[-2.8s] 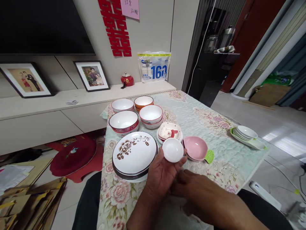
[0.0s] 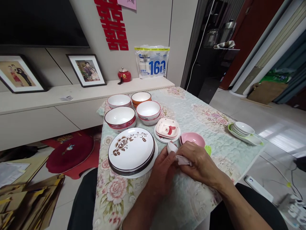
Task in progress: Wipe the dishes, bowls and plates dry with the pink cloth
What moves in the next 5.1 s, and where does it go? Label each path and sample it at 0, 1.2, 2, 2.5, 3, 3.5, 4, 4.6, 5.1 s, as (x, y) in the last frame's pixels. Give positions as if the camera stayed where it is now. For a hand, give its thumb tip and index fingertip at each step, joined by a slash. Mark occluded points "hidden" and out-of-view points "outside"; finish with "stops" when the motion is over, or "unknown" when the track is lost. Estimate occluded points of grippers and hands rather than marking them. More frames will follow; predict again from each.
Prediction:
small white dish: (173, 149) (172, 150) (182, 151) (176, 148) (174, 153) (176, 150) (178, 147) (173, 150) (174, 149)
pink cloth: (183, 160) (182, 160) (199, 158) (188, 147) (181, 161) hidden hidden hidden hidden
left hand: (174, 149)/(179, 145) (173, 150)/(175, 141) (177, 155)/(178, 148) (179, 154)/(175, 153) (180, 157)/(179, 157) (181, 158)/(181, 160) (180, 158)/(179, 157) (176, 153)/(176, 155) (179, 159)/(175, 158)
right hand: (183, 162)/(178, 162) (181, 160)/(176, 160) (189, 152)/(189, 148) (184, 146)/(180, 135) (180, 147)/(174, 143) (175, 155)/(169, 152) (171, 161)/(165, 160) (177, 153)/(171, 151) (174, 156)/(169, 154)

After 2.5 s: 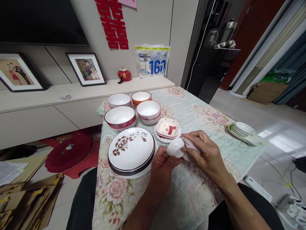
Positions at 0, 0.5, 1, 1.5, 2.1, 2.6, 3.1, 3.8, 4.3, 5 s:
small white dish: (176, 148) (175, 153) (177, 150) (179, 147) (173, 150) (174, 149) (174, 154) (173, 152) (173, 150) (173, 152)
pink cloth: (188, 147) (181, 162) hidden hidden hidden hidden (180, 164) (178, 170) (177, 174) (181, 166)
left hand: (179, 154)/(175, 153) (180, 158)/(180, 158) (181, 158)/(182, 160) (180, 159)/(179, 158) (176, 153)/(176, 155) (180, 159)/(175, 158) (181, 157)/(179, 154) (180, 158)/(176, 160) (178, 156)/(177, 155) (174, 152)/(175, 151)
right hand: (184, 146)/(180, 135) (180, 147)/(175, 143) (175, 155)/(169, 153) (171, 161)/(165, 160) (177, 153)/(172, 152) (175, 156)/(169, 154) (179, 149)/(175, 146) (174, 157)/(168, 155) (175, 156)/(168, 153) (178, 152)/(172, 152)

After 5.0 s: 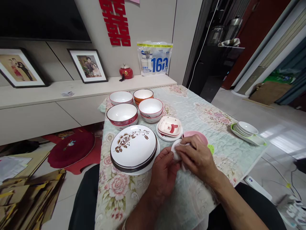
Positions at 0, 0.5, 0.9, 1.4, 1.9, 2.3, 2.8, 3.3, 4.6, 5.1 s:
small white dish: (176, 150) (175, 153) (175, 152) (175, 152) (176, 149) (178, 152) (180, 153) (180, 151) (181, 154) (177, 150)
pink cloth: (185, 164) (183, 166) (183, 167) (183, 167) (183, 166) (186, 162) (186, 162) (186, 159) (201, 166) (194, 170)
left hand: (177, 150)/(178, 149) (183, 155)/(181, 151) (185, 159)/(179, 157) (181, 154)/(180, 148) (179, 153)/(178, 148) (181, 154)/(180, 146) (182, 155)/(182, 150) (181, 153)/(181, 148) (174, 150)/(175, 150) (172, 147)/(178, 142)
right hand: (181, 150)/(175, 149) (181, 150)/(176, 149) (178, 154)/(173, 153) (181, 151)/(176, 149) (180, 151)/(175, 150) (184, 145)/(180, 143) (186, 145)/(181, 143) (186, 143)/(182, 140) (187, 155)/(185, 152) (185, 154)/(177, 154)

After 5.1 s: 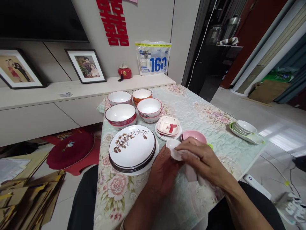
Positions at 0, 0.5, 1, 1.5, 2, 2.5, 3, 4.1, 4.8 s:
small white dish: (175, 149) (180, 157) (175, 149) (173, 149) (173, 148) (183, 154) (176, 151) (173, 148) (175, 151)
pink cloth: (192, 170) (193, 174) (197, 176) (190, 171) (188, 179) (206, 168) (187, 157) (185, 170) (186, 164)
left hand: (171, 146)/(176, 141) (175, 149)/(185, 146) (182, 157)/(174, 136) (173, 148)/(174, 140) (178, 152)/(171, 138) (178, 151)/(180, 149) (179, 151)/(179, 148) (176, 149)/(175, 145) (179, 151)/(178, 148)
right hand: (183, 154)/(175, 153) (181, 152)/(176, 152) (180, 154)/(174, 154) (182, 159)/(177, 159) (178, 161)/(173, 159) (189, 156)/(188, 155) (184, 146)/(180, 141) (182, 151)/(180, 154) (184, 147)/(181, 149)

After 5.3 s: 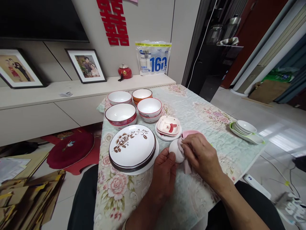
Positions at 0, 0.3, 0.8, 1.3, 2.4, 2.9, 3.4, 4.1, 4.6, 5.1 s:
small white dish: (176, 151) (177, 149) (179, 147) (173, 148) (174, 149) (175, 151) (180, 156) (182, 160) (180, 158) (179, 152)
pink cloth: (186, 162) (196, 158) (200, 168) (190, 174) (194, 177) (195, 179) (202, 167) (195, 166) (183, 156) (190, 173)
left hand: (180, 151)/(179, 147) (173, 147)/(174, 144) (175, 147)/(174, 138) (168, 144)/(175, 142) (178, 150)/(179, 143) (173, 146)/(179, 145) (172, 145)/(186, 148) (179, 151)/(185, 147) (177, 151)/(185, 146) (182, 154)/(187, 142)
right hand: (185, 144)/(181, 145) (189, 139)/(185, 139) (186, 148)/(185, 144) (180, 160)/(175, 155) (183, 160)/(177, 157) (184, 162)/(177, 160) (194, 150)/(183, 148) (189, 148)/(184, 150) (182, 151)/(179, 152) (184, 149)/(180, 150)

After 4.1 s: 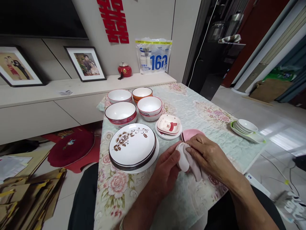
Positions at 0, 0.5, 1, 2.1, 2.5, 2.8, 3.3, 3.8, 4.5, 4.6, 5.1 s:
small white dish: (183, 158) (180, 157) (179, 151) (174, 144) (184, 143) (227, 122) (254, 123) (249, 123) stops
pink cloth: (195, 165) (183, 155) (190, 172) (188, 186) stops
pink bowl with green leaf handle: (193, 134) (193, 134) (193, 134) (193, 134) (193, 134) (193, 134) (193, 134) (193, 134) (193, 134) (201, 137) (200, 139)
left hand: (180, 150)/(186, 146) (178, 150)/(185, 145) (183, 153)/(188, 140) (167, 143)/(171, 137) (172, 145)/(179, 140) (188, 155)/(186, 147) (193, 159)/(189, 153) stops
right hand: (189, 147)/(184, 148) (182, 149)/(179, 151) (184, 148)/(180, 149) (188, 156)/(183, 151) (191, 152)/(184, 154) (231, 131)/(226, 130) (258, 128)/(252, 128) (253, 128)/(248, 126) (204, 137)/(201, 137) stops

